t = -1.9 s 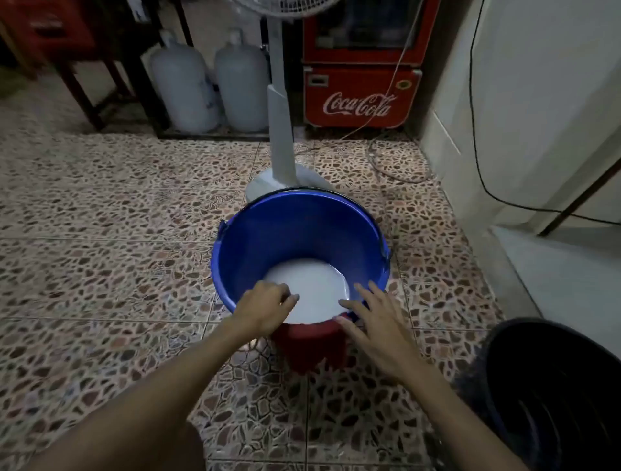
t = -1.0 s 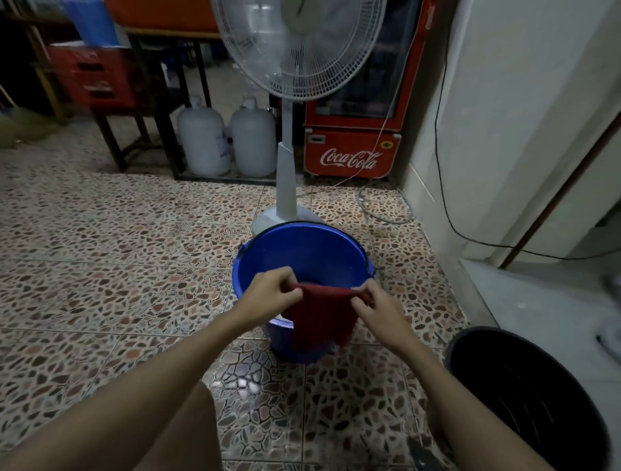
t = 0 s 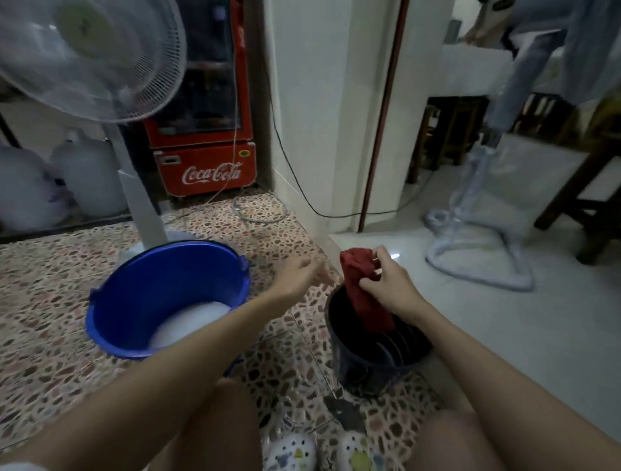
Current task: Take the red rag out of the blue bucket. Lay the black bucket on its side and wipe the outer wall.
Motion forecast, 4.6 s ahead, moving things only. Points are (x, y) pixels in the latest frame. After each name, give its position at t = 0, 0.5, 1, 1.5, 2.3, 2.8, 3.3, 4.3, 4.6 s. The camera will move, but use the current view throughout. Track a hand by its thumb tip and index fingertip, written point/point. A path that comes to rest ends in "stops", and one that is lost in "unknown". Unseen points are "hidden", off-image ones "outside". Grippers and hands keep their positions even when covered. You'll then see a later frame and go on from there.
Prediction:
red rag: (363, 286) (395, 316) (403, 262) (349, 283) (312, 295) (371, 301) (319, 295) (352, 302) (312, 293)
black bucket: (374, 340) (370, 331) (361, 317) (334, 317) (342, 319) stops
left hand: (322, 265)/(326, 284) (355, 360)/(381, 351) (352, 298)/(369, 283) (313, 285)/(318, 271) (296, 292)/(302, 284) (301, 293)/(305, 280) (295, 286)/(304, 277) (310, 274)/(315, 274) (299, 287)/(305, 277)
right hand: (364, 281)/(368, 266) (391, 305)/(396, 296) (409, 259)/(410, 254) (350, 280)/(354, 267) (315, 309)/(310, 294) (372, 309)/(373, 295) (326, 308)/(321, 291) (358, 312)/(356, 297) (314, 304)/(311, 289)

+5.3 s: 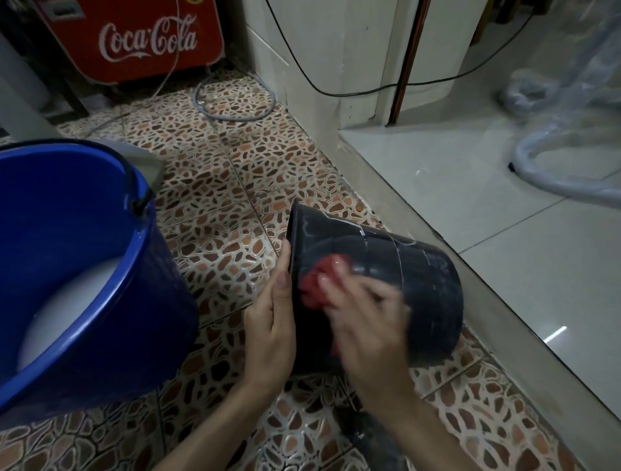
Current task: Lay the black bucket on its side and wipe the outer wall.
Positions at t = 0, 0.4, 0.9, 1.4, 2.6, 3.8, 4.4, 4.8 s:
red rag: (322, 284) (337, 246) (364, 253) (411, 265) (317, 280) (358, 245) (318, 251) (373, 262)
black bucket: (372, 293) (372, 300) (373, 305) (363, 303) (371, 308) (362, 309) (372, 312) (359, 312)
left hand: (282, 273)/(284, 243) (289, 293)/(286, 255) (296, 214)/(325, 218) (291, 266)/(298, 236) (282, 222)/(314, 220) (286, 296)/(285, 257) (286, 232)/(319, 242) (283, 257)/(309, 245)
right hand: (336, 303)/(333, 270) (347, 249)/(346, 224) (367, 258)/(361, 230) (415, 281)/(423, 249) (331, 304)/(318, 269) (363, 249)/(367, 227) (339, 254)/(335, 214) (382, 277)/(389, 246)

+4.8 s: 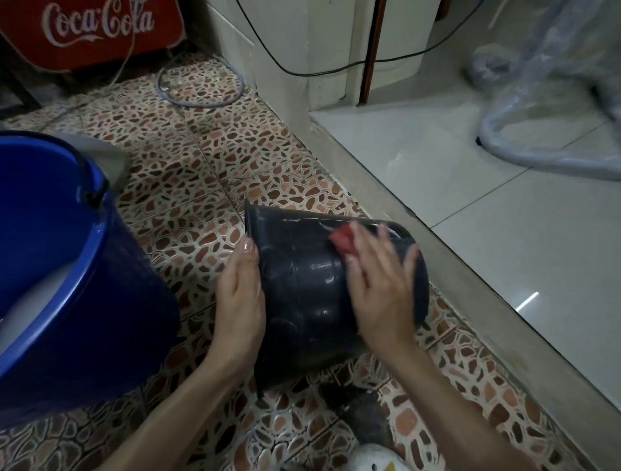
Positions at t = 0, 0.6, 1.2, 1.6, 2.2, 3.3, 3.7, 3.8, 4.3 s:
red rag: (344, 241) (289, 245) (306, 263) (301, 239) (289, 252) (284, 224) (291, 225) (344, 231) (319, 262)
black bucket: (332, 289) (335, 286) (336, 289) (340, 286) (349, 289) (341, 289) (342, 289) (342, 291) (350, 305)
left hand: (252, 241)/(279, 227) (247, 241)/(266, 216) (247, 206)/(272, 204) (260, 264)/(251, 228) (257, 208)/(291, 218) (241, 253)/(258, 220) (261, 259)/(261, 232) (264, 266)/(255, 235) (251, 208)/(267, 207)
right hand: (354, 255)/(360, 223) (281, 262)/(270, 231) (320, 280)/(313, 254) (305, 247)/(305, 221) (292, 280)/(283, 248) (292, 229)/(288, 209) (300, 227)/(299, 205) (340, 221)/(340, 203) (326, 278)/(322, 249)

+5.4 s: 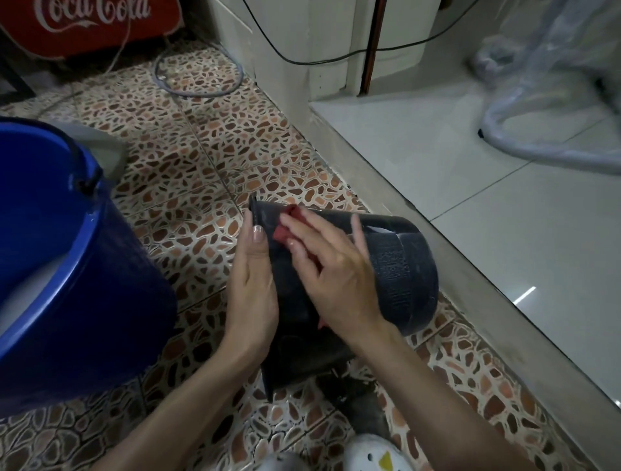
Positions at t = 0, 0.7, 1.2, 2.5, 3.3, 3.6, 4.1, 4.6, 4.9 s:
red rag: (290, 228) (289, 238) (426, 244) (296, 227) (287, 246) (362, 229) (298, 224) (429, 231) (306, 240)
black bucket: (344, 289) (348, 271) (344, 282) (345, 276) (351, 287) (344, 288) (347, 279) (341, 284) (350, 285)
left hand: (259, 230)/(260, 204) (267, 265)/(262, 225) (269, 294)/(263, 252) (261, 277)/(272, 252) (258, 235)/(280, 220) (274, 249)/(289, 224) (266, 269)/(280, 238) (270, 276)/(274, 248) (258, 200)/(275, 203)
right hand: (295, 239)/(290, 211) (299, 249)/(293, 221) (424, 232)/(424, 217) (301, 232)/(298, 206) (291, 265)/(282, 245) (357, 223)/(352, 211) (309, 233)/(313, 213) (438, 236)/(445, 214) (308, 266)/(315, 225)

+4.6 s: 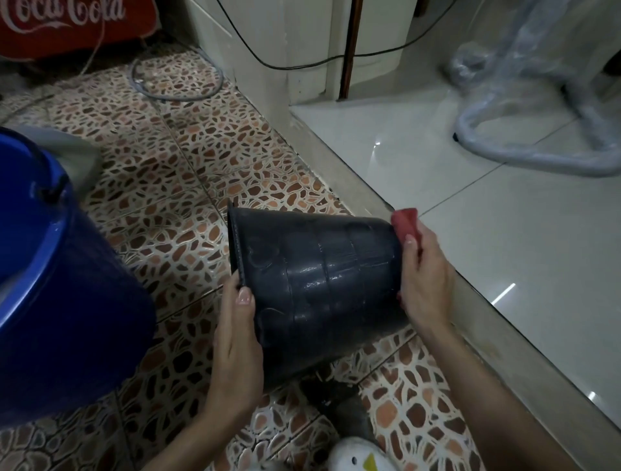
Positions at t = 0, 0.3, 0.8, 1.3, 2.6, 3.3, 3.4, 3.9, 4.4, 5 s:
red rag: (406, 233) (282, 245) (408, 231) (309, 241) (284, 241) (398, 247) (293, 237) (378, 247) (277, 256) (275, 238)
black bucket: (318, 287) (327, 289) (319, 284) (314, 284) (323, 280) (312, 283) (320, 284) (313, 289) (324, 288) (312, 268)
left hand: (246, 282)/(251, 254) (232, 206)/(251, 208) (233, 232)/(232, 206) (235, 268)/(234, 233) (234, 265)/(230, 224) (239, 300)/(229, 255) (238, 302)/(225, 256) (236, 312)/(227, 261) (232, 189)/(233, 188) (222, 233)/(220, 202)
right hand: (414, 237)/(420, 216) (285, 270)/(292, 229) (415, 231)/(419, 209) (324, 254)/(325, 226) (288, 257)/(286, 228) (384, 237)/(385, 216) (300, 247)/(298, 220) (382, 245)/(384, 227) (276, 273)/(289, 237) (294, 263)/(289, 223)

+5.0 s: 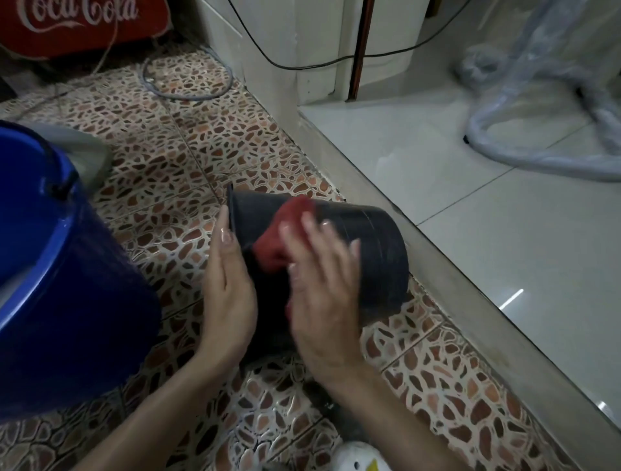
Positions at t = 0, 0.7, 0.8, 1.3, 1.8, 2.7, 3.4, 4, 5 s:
red rag: (281, 238) (375, 232) (277, 245) (406, 239) (257, 240) (372, 227) (392, 247) (368, 243) (411, 245)
black bucket: (318, 269) (306, 274) (318, 274) (315, 281) (315, 266) (304, 283) (311, 277) (306, 273) (319, 277)
left hand: (228, 232)/(227, 201) (232, 251)/(226, 215) (231, 255)/(225, 219) (231, 232)/(224, 207) (209, 217)/(232, 193) (229, 207)/(261, 203) (234, 222)/(260, 223) (233, 222)/(230, 197) (245, 267)/(233, 225)
right hand: (300, 264)/(295, 224) (365, 251)/(369, 221) (289, 266)/(288, 228) (415, 239)/(414, 223) (270, 269)/(258, 228) (367, 241)/(371, 210) (404, 251)/(408, 228) (367, 241)/(375, 216) (417, 240)/(416, 228)

